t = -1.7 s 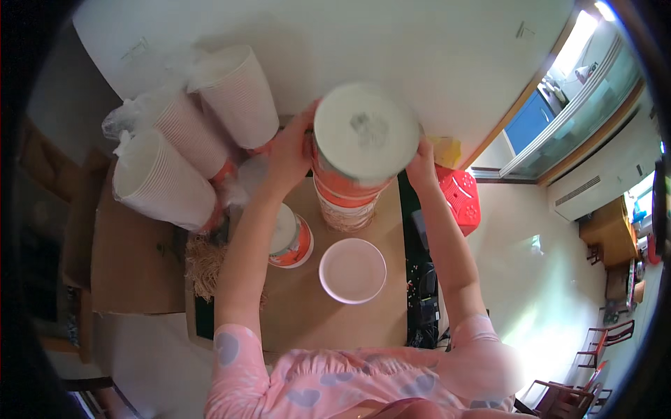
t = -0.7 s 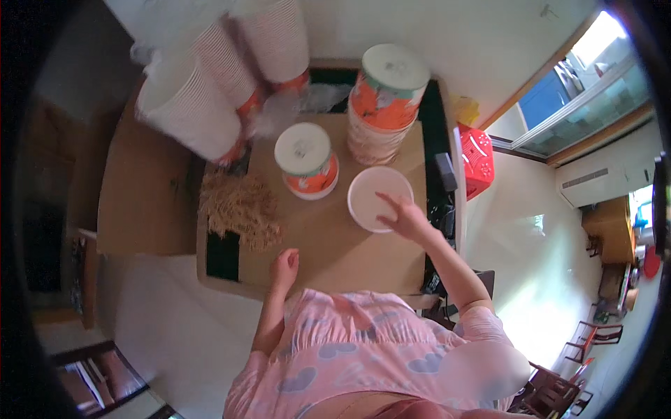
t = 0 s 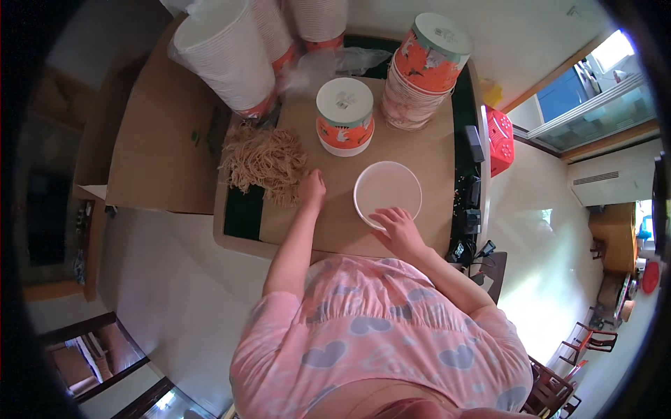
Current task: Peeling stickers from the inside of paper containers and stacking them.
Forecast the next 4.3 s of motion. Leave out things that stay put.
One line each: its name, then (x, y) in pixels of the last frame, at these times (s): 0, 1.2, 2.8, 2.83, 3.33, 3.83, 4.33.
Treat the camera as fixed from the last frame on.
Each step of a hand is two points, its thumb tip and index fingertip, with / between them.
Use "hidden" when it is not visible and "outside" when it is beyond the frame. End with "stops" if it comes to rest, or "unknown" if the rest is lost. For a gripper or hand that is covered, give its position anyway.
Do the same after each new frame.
piece of tan twine: hidden (333, 216) (379, 235) (380, 235) (381, 233) stops
left hand: (318, 176)/(318, 175) (362, 245)/(361, 243) (374, 230)/(374, 246) (374, 230)/(374, 246) (377, 231)/(375, 244) (377, 233)/(374, 242) (380, 230)/(380, 241)
right hand: (378, 231)/(374, 217) (375, 233)/(372, 234) (385, 241)/(387, 235) (386, 241)/(387, 235) (389, 239)/(389, 234) stops

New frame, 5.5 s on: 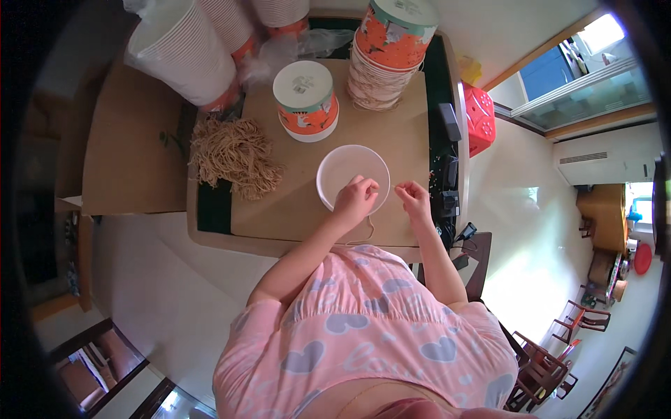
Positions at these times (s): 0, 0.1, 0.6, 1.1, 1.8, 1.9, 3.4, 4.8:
piece of tan twine: (371, 224) (372, 223) (372, 223) (371, 222) (346, 231) (346, 231) (347, 238) (342, 229)
right hand: (397, 188)/(397, 189) (396, 189)/(396, 189) (390, 189)/(390, 190) (389, 201)/(390, 198) (379, 191)/(380, 189) (378, 191)/(379, 188) (377, 191)/(384, 188) (377, 198)/(378, 196)

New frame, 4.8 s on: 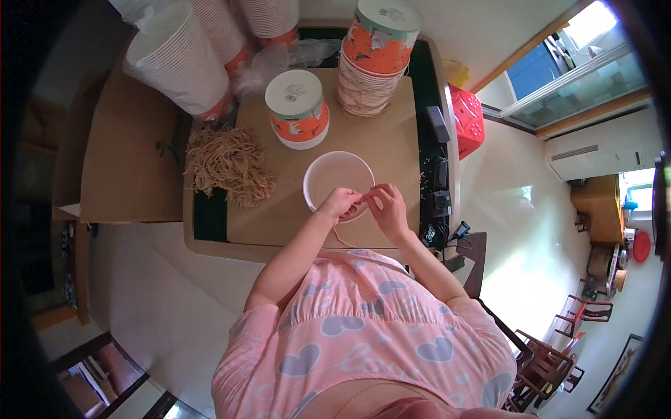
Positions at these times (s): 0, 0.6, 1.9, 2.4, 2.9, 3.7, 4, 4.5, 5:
right hand: (369, 200)/(370, 198) (372, 202)/(369, 196) (369, 202)/(369, 196) (369, 201)/(370, 198) (369, 201)/(368, 195) (372, 190)/(367, 182) (370, 195)/(364, 189) (379, 192)/(377, 192) (378, 187)/(382, 187)

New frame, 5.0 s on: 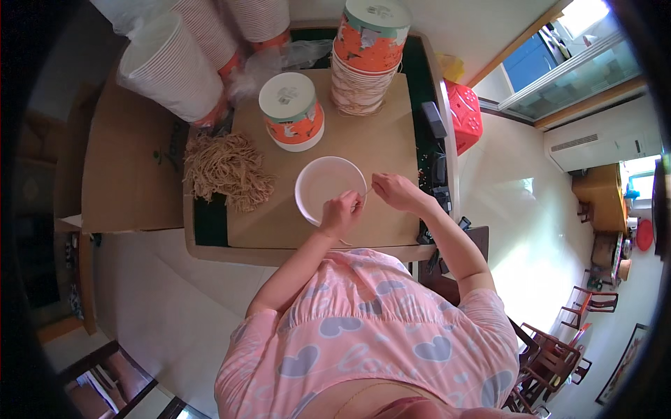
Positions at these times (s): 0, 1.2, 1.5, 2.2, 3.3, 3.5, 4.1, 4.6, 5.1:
piece of tan twine: (344, 241) (336, 235) stops
left hand: (359, 204)/(358, 202) (355, 193)/(356, 197) (353, 193)/(356, 198) (353, 196)/(356, 196) (342, 201)/(342, 200) stops
right hand: (375, 186)/(379, 186) (366, 198)/(367, 196) (364, 198)/(363, 196) (362, 200)/(362, 196) (355, 203)/(355, 198) (355, 202)/(355, 199) (354, 202)/(353, 199) stops

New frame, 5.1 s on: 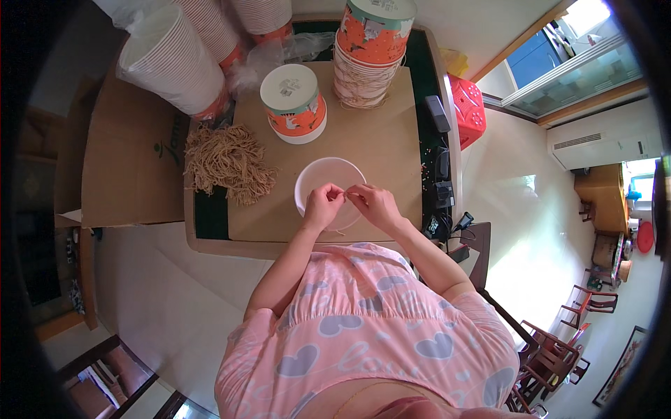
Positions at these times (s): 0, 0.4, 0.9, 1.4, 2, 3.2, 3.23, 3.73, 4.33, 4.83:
orange paper bucket with white interior: (331, 193) (331, 194) (330, 194) (330, 194) (330, 194) (328, 193) (326, 192) (318, 189) (343, 181) (334, 183)
piece of tan twine: (335, 229) (345, 195) (348, 196) (348, 197) (346, 196) (360, 207) (361, 208) (357, 205) (323, 169) (347, 223)
right hand: (354, 198)/(352, 193) (354, 197)/(356, 195) (354, 198)/(357, 195) (354, 199)/(356, 195) (354, 198)/(355, 196) (364, 203)/(363, 200) (365, 203)/(364, 200) (349, 212)/(359, 182) (338, 152)/(337, 147) (359, 232)/(352, 230)

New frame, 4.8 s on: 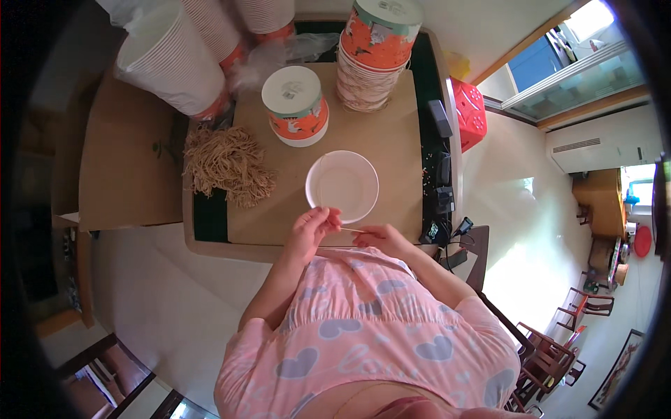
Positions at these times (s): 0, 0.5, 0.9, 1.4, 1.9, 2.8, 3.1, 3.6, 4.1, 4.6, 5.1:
piece of tan twine: (348, 229) (319, 210) (334, 203) (338, 204) (362, 224) (310, 188) (315, 185) (316, 190) (315, 186) (314, 186) (317, 197)
left hand: (323, 209)/(337, 212) (339, 225)/(349, 228) (352, 211)/(349, 225) (357, 217)/(351, 227) (359, 219)/(360, 209) (335, 206)/(335, 202) (345, 197)/(342, 195) (349, 190)/(345, 193) (353, 198)/(352, 192) (355, 203)/(356, 194) (360, 207)/(361, 199)
right hand: (360, 237)/(353, 235) (394, 202)/(394, 191) (369, 229)/(361, 200) (363, 225)/(364, 224) (377, 217)/(379, 218) (350, 208)/(355, 205) (358, 210)/(361, 208) (361, 209)/(364, 204) (362, 200)/(366, 196) stops

